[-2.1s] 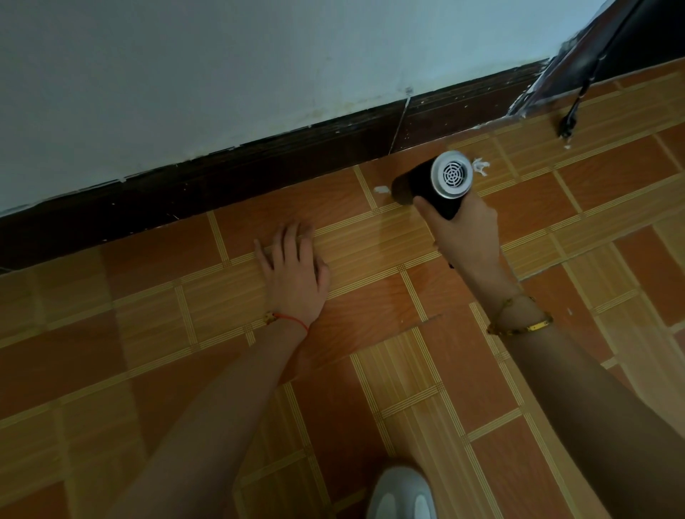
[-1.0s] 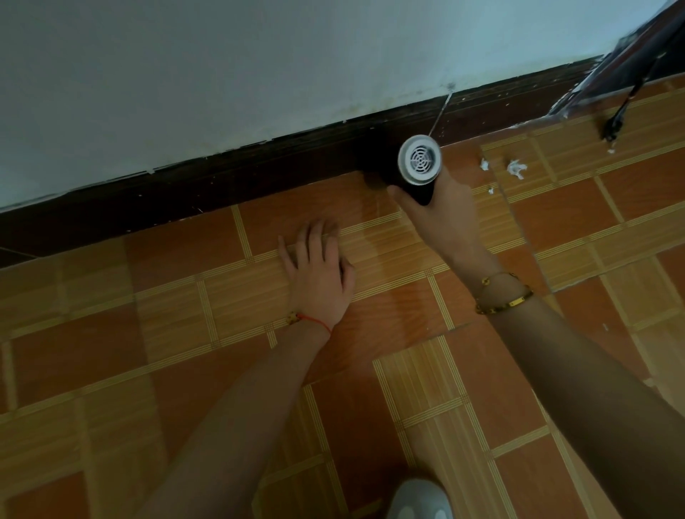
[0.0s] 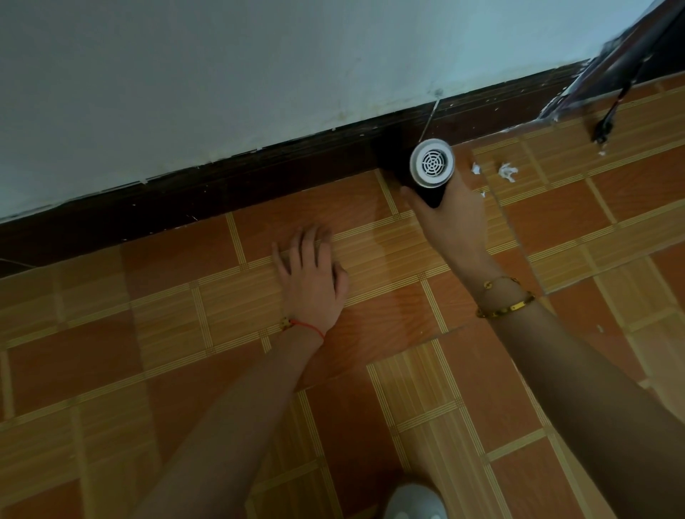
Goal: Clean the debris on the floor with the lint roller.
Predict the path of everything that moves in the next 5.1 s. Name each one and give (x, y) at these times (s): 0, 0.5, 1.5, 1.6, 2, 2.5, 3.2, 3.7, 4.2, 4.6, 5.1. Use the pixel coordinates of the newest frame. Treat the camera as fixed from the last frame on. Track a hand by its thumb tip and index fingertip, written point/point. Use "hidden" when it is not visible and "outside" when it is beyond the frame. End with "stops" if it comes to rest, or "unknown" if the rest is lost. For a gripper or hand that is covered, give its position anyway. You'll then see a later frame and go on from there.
black handheld vacuum cleaner: (426, 169) (421, 185) (544, 227) (544, 213) (547, 195) (573, 178) (546, 174) (519, 153) (481, 148) (506, 155) (531, 199)
left hand: (335, 264)/(325, 234) (336, 264)/(325, 234) (421, 268)/(414, 232) (421, 264)/(412, 230) stops
right hand: (405, 187)/(434, 160) (403, 204)/(423, 187) (527, 241)/(554, 228) (526, 225)/(557, 211) (525, 204)/(556, 194) (551, 186)/(591, 177) (531, 185)/(545, 184) (501, 167)/(520, 155) (466, 166)/(491, 142) (486, 170)/(511, 157) (511, 213)/(537, 199)

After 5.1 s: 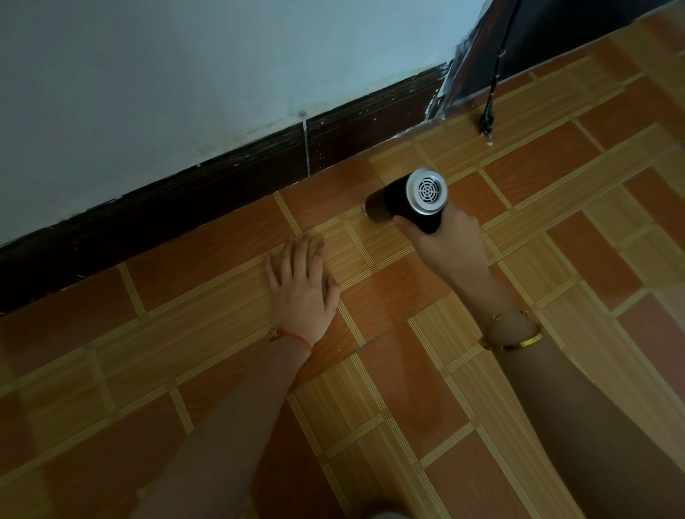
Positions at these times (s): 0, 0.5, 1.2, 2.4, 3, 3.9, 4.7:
black handheld vacuum cleaner: (412, 200) (403, 212) (406, 211) (416, 148) (390, 158) (430, 255) (401, 326)
left hand: (329, 278)/(316, 244) (329, 277)/(317, 244) (329, 277)/(318, 245) (329, 278)/(316, 244) (329, 276)/(315, 243) (325, 283)/(317, 249) (285, 348)/(275, 313)
right hand: (394, 217)/(421, 198) (388, 232)/(413, 200) (390, 230)/(418, 201) (400, 163)/(416, 168) (376, 176)/(393, 167) (414, 272)/(440, 260) (386, 351)/(406, 327)

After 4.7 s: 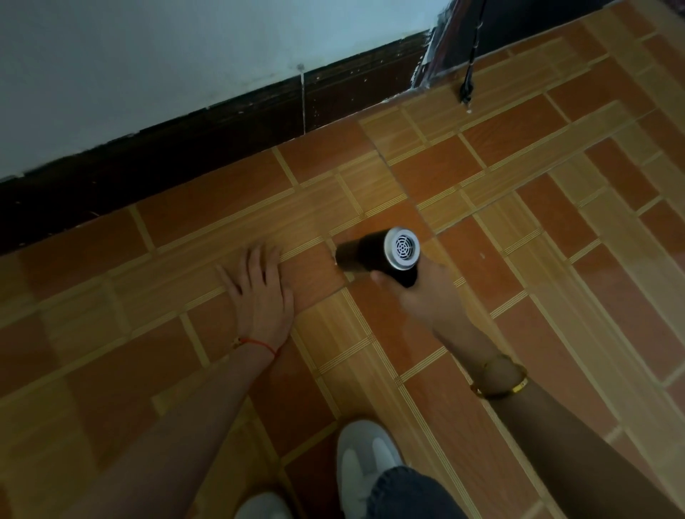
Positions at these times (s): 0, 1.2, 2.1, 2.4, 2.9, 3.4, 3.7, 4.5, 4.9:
black handheld vacuum cleaner: (385, 254) (392, 263) (349, 279) (310, 262) (273, 237) (229, 213) (195, 208) (227, 182) (262, 215)
left hand: (283, 280)/(274, 252) (281, 283)/(272, 255) (222, 313)/(209, 286) (194, 329)/(178, 300) (185, 332)/(166, 306) stops
right hand: (372, 272)/(390, 258) (379, 280)/(400, 249) (337, 298)/(356, 260) (298, 284)/(313, 254) (259, 261)/(275, 228) (216, 236)/(239, 205) (187, 233)/(205, 197) (215, 205)/(234, 171) (253, 239)/(270, 207)

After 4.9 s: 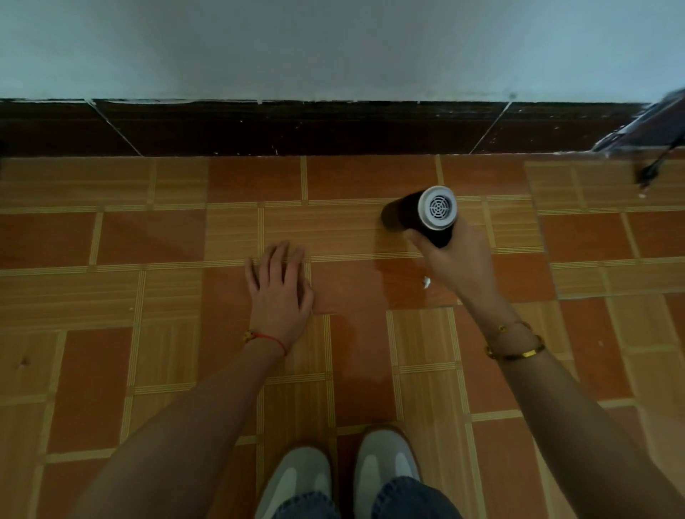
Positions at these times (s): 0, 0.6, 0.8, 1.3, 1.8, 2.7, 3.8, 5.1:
black handheld vacuum cleaner: (424, 214) (492, 275) (488, 293) (467, 285) (468, 282) (399, 244) (340, 194) (209, 201)
left hand: (303, 281)/(297, 252) (354, 292)/(352, 265) (369, 298)/(364, 268) (365, 299)/(364, 266) (334, 290)/(329, 260) (285, 282)/(274, 254) (273, 283)/(261, 253) (190, 297)/(174, 274)
right hand: (408, 231)/(430, 210) (477, 290)/(502, 272) (472, 310)/(491, 294) (450, 303)/(471, 286) (451, 298)/(476, 274) (385, 260)/(407, 232) (331, 212)/(350, 180) (202, 223)/(212, 185)

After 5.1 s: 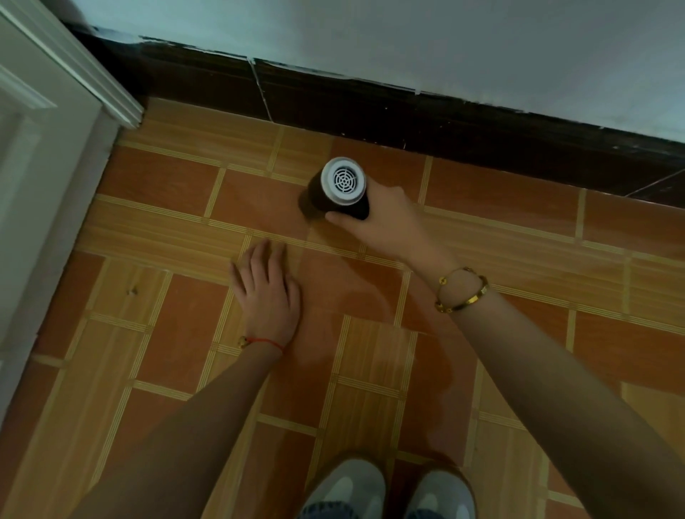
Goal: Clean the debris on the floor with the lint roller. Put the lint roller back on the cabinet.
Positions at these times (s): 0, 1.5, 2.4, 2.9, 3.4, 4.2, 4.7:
black handheld vacuum cleaner: (337, 189) (387, 243) (433, 240) (457, 267) (444, 247) hidden hidden
left hand: (285, 276)/(275, 248) (294, 279)/(279, 243) (342, 209)/(353, 211) (412, 246)/(414, 239) (404, 234)/(401, 227) unknown
right hand: (327, 211)/(342, 173) (374, 265)/(397, 232) (424, 244)/(412, 271) (455, 274)/(439, 305) (450, 257)/(422, 276) unknown

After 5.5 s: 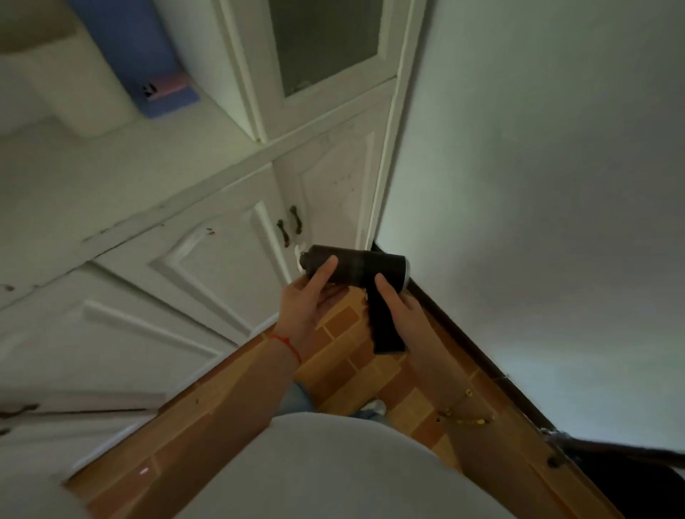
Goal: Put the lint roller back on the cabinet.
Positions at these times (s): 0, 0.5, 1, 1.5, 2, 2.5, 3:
black handheld vacuum cleaner: (365, 272) (117, 333) outside outside outside outside outside
left hand: (336, 264)/(338, 270) (72, 345)/(94, 341) outside outside outside outside outside
right hand: (372, 276)/(364, 298) (119, 343)/(130, 372) outside outside outside outside outside

